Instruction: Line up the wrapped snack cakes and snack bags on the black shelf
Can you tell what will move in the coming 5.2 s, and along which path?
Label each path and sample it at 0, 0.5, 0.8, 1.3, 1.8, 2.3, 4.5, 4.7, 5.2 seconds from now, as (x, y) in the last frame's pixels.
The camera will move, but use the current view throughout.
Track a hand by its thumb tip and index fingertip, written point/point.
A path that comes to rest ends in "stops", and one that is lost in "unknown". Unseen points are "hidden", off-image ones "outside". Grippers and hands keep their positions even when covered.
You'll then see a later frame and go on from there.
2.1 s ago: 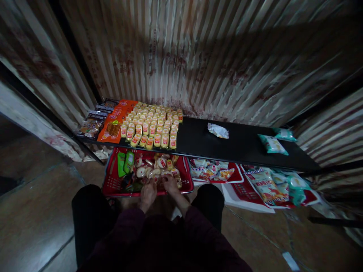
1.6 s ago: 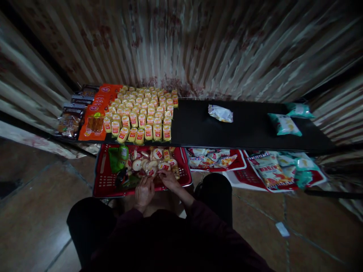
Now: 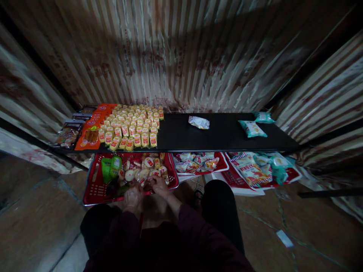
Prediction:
left hand: (139, 186)/(140, 187) (139, 186)/(140, 187) (138, 187)/(139, 188) (136, 186)/(135, 186) (134, 185)/(133, 186) (131, 186)/(129, 187) (157, 174)/(159, 175) (158, 165)/(157, 166) (155, 167)/(153, 164)
right hand: (152, 180)/(147, 181) (158, 177)/(155, 179) (157, 178)/(153, 180) (153, 185)/(149, 184) (148, 188)/(146, 187) (144, 187)/(142, 187) (157, 175)/(155, 168) (159, 168)/(156, 162) (155, 165)/(155, 160)

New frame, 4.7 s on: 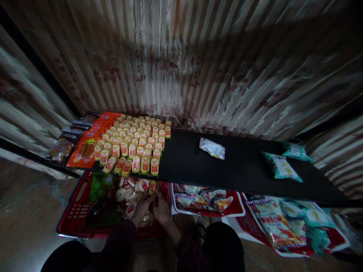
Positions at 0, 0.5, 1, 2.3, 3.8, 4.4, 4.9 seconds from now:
left hand: (155, 196)/(155, 195) (150, 203)/(149, 196) (152, 203)/(150, 191) (150, 207)/(149, 195) (146, 203)/(143, 195) (147, 201)/(144, 195) (147, 199)/(143, 194)
right hand: (156, 201)/(154, 191) (152, 200)/(153, 191) (155, 198)/(155, 192) (155, 201)/(157, 185) (150, 192)/(149, 186) stops

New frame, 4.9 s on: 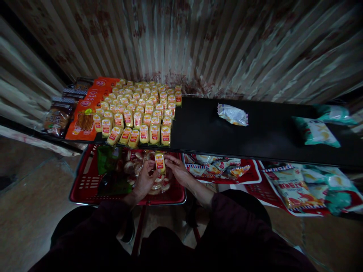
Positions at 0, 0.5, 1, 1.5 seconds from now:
yellow wrapped snack cake with red label: (160, 162) (166, 157) (183, 136) (187, 129)
left hand: (159, 170)/(155, 165) (164, 165)/(161, 159) (180, 146)/(178, 142) (183, 140)/(185, 133)
right hand: (164, 160)/(162, 158) (175, 158)/(168, 152) (189, 142)/(185, 136) (189, 135)/(187, 130)

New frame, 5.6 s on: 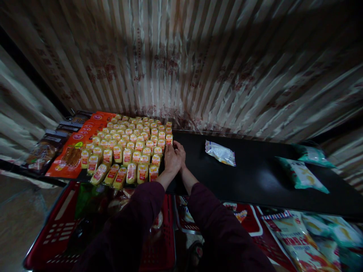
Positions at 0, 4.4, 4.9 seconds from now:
right hand: (173, 149)/(172, 143) (142, 235)/(142, 220) (141, 224)/(142, 223)

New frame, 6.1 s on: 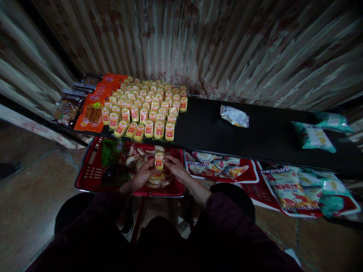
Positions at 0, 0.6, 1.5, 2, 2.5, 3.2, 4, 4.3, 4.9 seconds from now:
left hand: (161, 170)/(161, 160) (160, 169)/(161, 159) (156, 165)/(153, 157) (155, 163)/(153, 159) (155, 165)/(153, 161) (152, 164)/(153, 159) (155, 164)/(152, 160) (154, 164)/(152, 160) (157, 167)/(153, 161)

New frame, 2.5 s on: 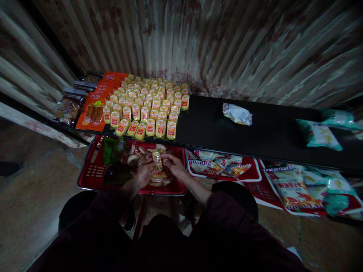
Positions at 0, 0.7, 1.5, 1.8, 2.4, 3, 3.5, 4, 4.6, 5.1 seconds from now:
yellow wrapped snack cake with red label: (157, 160) (158, 162) (156, 159) (157, 158) (160, 159) (163, 161) (169, 156) (181, 146) (188, 135) (190, 127)
left hand: (156, 164)/(154, 160) (154, 162)/(155, 158) (156, 163)/(153, 159) (156, 162)/(154, 159) (159, 166)/(155, 159) (160, 171)/(158, 158) (166, 167)/(166, 155) (174, 157)/(175, 150) (183, 150)/(185, 137) (184, 141)/(188, 130)
right hand: (162, 161)/(160, 157) (162, 161)/(160, 158) (161, 163)/(158, 158) (160, 163)/(159, 158) (162, 164)/(159, 161) (166, 166)/(162, 164) (172, 163)/(169, 154) (183, 153)/(183, 145) (191, 142)/(190, 136) (193, 135)/(193, 128)

